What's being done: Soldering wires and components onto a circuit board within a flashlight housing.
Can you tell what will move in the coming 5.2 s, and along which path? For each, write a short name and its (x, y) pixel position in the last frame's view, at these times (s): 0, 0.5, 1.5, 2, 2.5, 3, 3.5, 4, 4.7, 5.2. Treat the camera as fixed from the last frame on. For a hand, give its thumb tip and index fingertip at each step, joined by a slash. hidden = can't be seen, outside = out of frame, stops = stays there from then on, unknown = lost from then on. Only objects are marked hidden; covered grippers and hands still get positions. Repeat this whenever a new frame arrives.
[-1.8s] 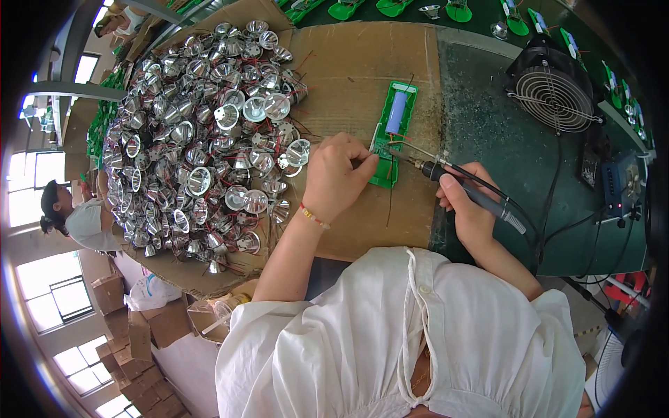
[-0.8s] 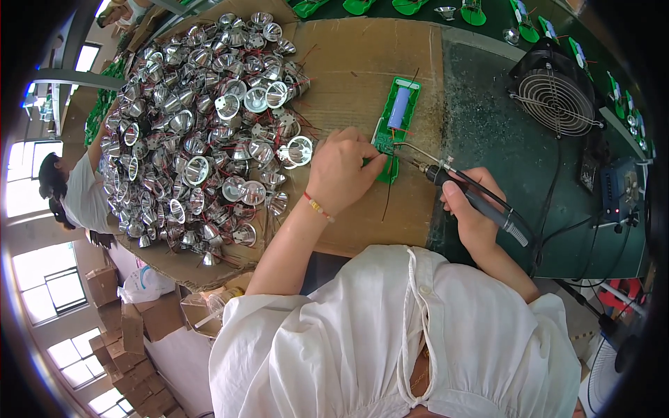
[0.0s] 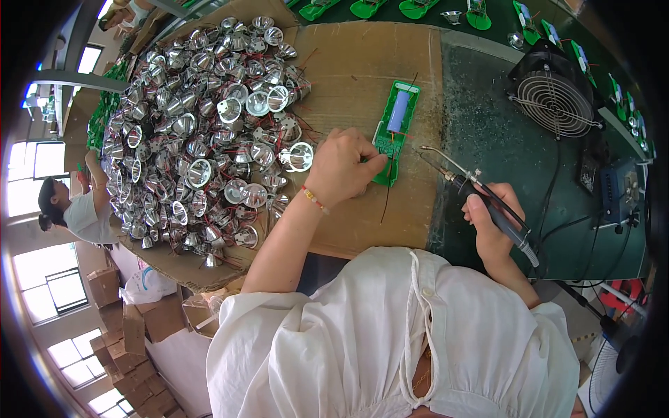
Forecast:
soldering iron with solder feeder: (485, 205) (508, 205) (502, 214) (507, 199) (511, 195) (487, 208) (481, 203) stops
green flashlight housing with battery: (394, 132) (507, 16) stops
green flashlight housing with battery: (416, 6) (416, 6) outside (407, 133) stops
silver reflector cup with wires: hidden hidden hidden (328, 159) (299, 166) (353, 172) (368, 168) (368, 167) (368, 167) (361, 164)
left hand: (381, 158)/(373, 162) (370, 150)/(364, 150) (436, 14)/outside (394, 151)/(382, 103) (358, 172)/(360, 151) (375, 159)/(370, 157) (390, 159)/(382, 158) (389, 160)/(382, 158) stops
right hand: (472, 196)/(477, 189) (495, 194)/(497, 189) (480, 198)/(485, 195) (494, 187)/(497, 185) (503, 183)/(503, 182) (474, 201)/(479, 193) (462, 193)/(467, 189) (463, 190)/(468, 187) stops

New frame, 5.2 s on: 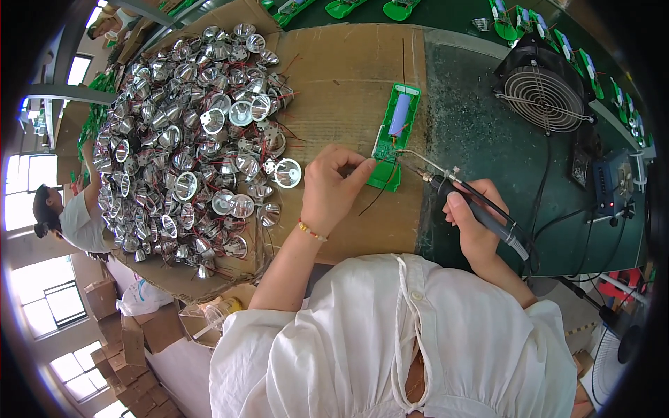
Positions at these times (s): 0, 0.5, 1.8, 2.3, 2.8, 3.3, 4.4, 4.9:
soldering iron with solder feeder: (470, 204) (463, 199) (487, 209) (496, 190) (501, 198) (469, 204) (479, 206) (469, 208)
green flashlight housing with battery: (394, 137) (396, 138) (492, 13) stops
green flashlight housing with battery: (400, 7) (400, 7) outside (387, 141) stops
silver reflector cup with wires: (346, 171) (354, 167) (472, 26) stops
silver reflector cup with wires: hidden hidden hidden (259, 100) (243, 113) hidden (342, 189) hidden
left hand: (370, 164)/(363, 164) (376, 161)/(368, 164) (424, 13)/outside (379, 157)/(362, 115) (302, 106)/(301, 100) (373, 166)/(364, 170) (374, 181)/(371, 176) (378, 171)/(371, 172)
right hand: (454, 193)/(457, 187) (445, 188)/(447, 184) (465, 194)/(471, 191) (485, 180)/(487, 177) (490, 184)/(491, 183) (445, 195)/(451, 189) (462, 196)/(465, 191) (447, 198)/(452, 195)

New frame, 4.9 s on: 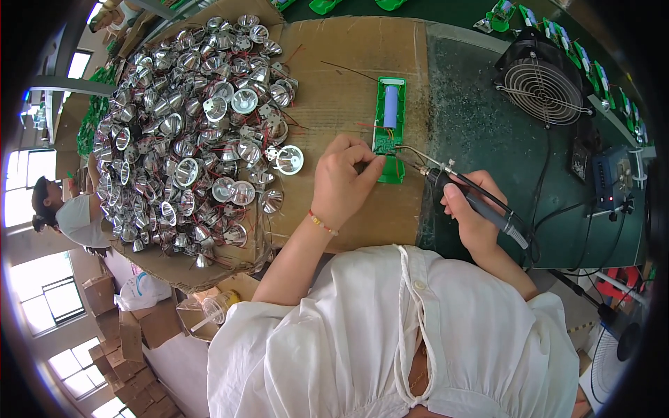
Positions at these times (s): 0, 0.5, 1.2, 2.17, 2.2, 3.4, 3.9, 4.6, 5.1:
soldering iron with solder feeder: (470, 195) (480, 195) (497, 179) (483, 187) (481, 186) (476, 178) (500, 188) (461, 189) (468, 190)
green flashlight housing with battery: (390, 130) (390, 130) (405, 108) (493, 19) stops
green flashlight housing with battery: (391, 4) (391, 4) (391, 4) (371, 76) (371, 88) (379, 132) stops
silver reflector cup with wires: hidden hidden (369, 175) hidden hidden hidden (454, 23) stops
left hand: (379, 158)/(373, 160) (378, 159)/(371, 163) (379, 136)/(368, 141) (376, 100)/(369, 57) (377, 117)/(369, 75) (312, 167)/(306, 159) (340, 158)/(338, 154) (364, 164)/(356, 169) (365, 164)/(357, 170)
right hand: (449, 185)/(454, 182) (466, 182)/(469, 180) (479, 165)/(481, 167) (457, 162)/(463, 160) (457, 162)/(462, 161) (459, 161)/(462, 160) (486, 171)/(488, 170) (437, 177)/(442, 175) (450, 176)/(452, 173)

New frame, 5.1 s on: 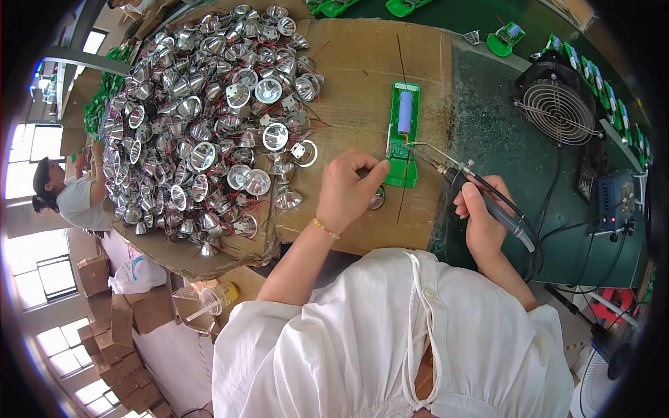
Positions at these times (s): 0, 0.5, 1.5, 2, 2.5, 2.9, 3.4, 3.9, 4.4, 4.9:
soldering iron with solder feeder: (482, 199) (481, 204) (494, 203) (507, 203) (501, 208) (505, 196) (510, 194) (515, 197) (517, 203) (515, 204)
green flashlight housing with battery: (402, 135) (402, 135) (404, 131) (455, 40) (508, 19) stops
green flashlight housing with battery: (406, 5) (406, 5) (406, 5) (406, 5) (436, 13) (405, 124) stops
silver reflector cup with wires: (376, 198) (374, 202) (377, 199) (428, 80) (479, 28) stops
left hand: (384, 165)/(375, 171) (388, 161)/(381, 162) (393, 161)/(384, 166) (422, 65)/(411, 71) (405, 23)/(398, 25) (375, 129)/(356, 108) (318, 130)/(317, 120) (321, 121)/(318, 121) (371, 171)/(360, 121) (355, 167)/(348, 126)
right hand: (466, 184)/(468, 181) (464, 190)/(466, 187) (483, 188)/(484, 185) (493, 184)/(495, 183) (481, 188)/(485, 187) (488, 181)/(491, 182) (498, 179)/(499, 181) (499, 177)/(500, 180) (502, 184)/(503, 185) (500, 185)/(500, 184)

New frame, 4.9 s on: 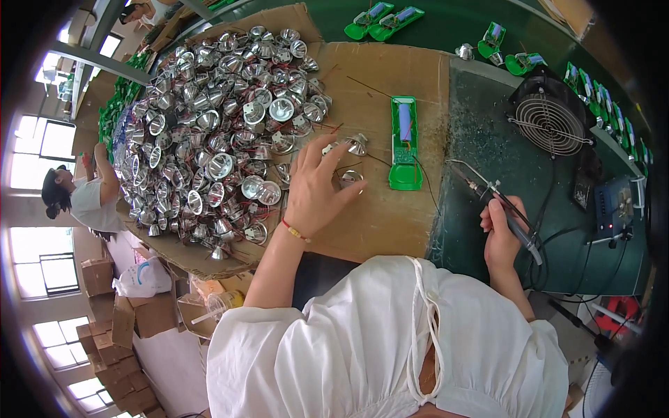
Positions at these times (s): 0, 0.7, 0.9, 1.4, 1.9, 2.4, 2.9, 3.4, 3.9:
soldering iron with solder feeder: (508, 216) (496, 214) (497, 214) (488, 216) (472, 202) (484, 202) (493, 208) (485, 209) (481, 208)
silver reflector cup with wires: (350, 181) (350, 181) (350, 181) (384, 209) (387, 207) (387, 205) (387, 201) (391, 206) (396, 208)
left hand: (358, 184)/(351, 146) (358, 155)/(363, 135) (361, 163)/(371, 150) (390, 176)/(385, 176) (393, 173)/(385, 176) (395, 172)/(386, 176) (333, 152)/(329, 148) (399, 179)/(395, 180) (404, 179)/(399, 179)
right hand: (493, 198)/(494, 198) (479, 199)/(480, 195) (479, 199)/(480, 195) (468, 205)/(472, 198) (450, 191)/(456, 189) (466, 190)/(469, 187) (476, 193)/(478, 190) (465, 199)/(469, 195) (458, 195)/(463, 195)

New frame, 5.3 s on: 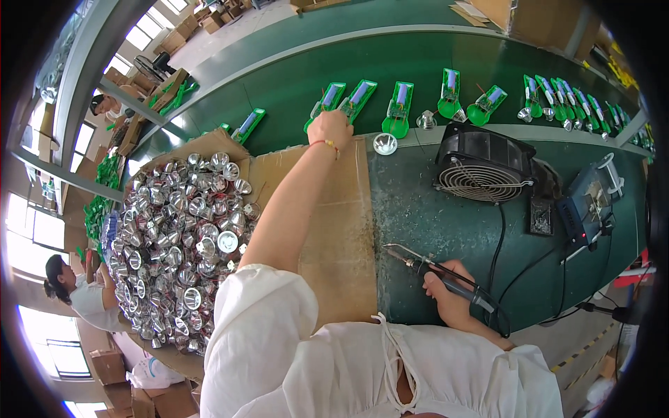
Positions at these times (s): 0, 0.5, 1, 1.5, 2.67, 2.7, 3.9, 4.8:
soldering iron with solder feeder: (446, 279) (453, 268) (454, 280) (416, 290) (418, 286) (419, 286) (435, 287) hidden
green flashlight housing with battery: (354, 103) (335, 244) stops
silver reflector cup with wires: hidden hidden (265, 226) (281, 231) stops
silver reflector cup with wires: hidden hidden hidden hidden hidden hidden (318, 292) (332, 303)
left hand: (353, 125)/(345, 124) (308, 247)/(297, 242) (280, 249)/(279, 248) (330, 268)/(327, 270) (340, 265)/(336, 270) (340, 265)/(336, 270) (323, 270)/(322, 266) (337, 276)/(334, 278)
right hand: (428, 274)/(433, 271) (439, 260)/(441, 258) (437, 267)/(439, 264) (395, 284)/(402, 276) (394, 279)/(400, 275) (394, 279)/(400, 275) (414, 279)/(418, 274) unknown

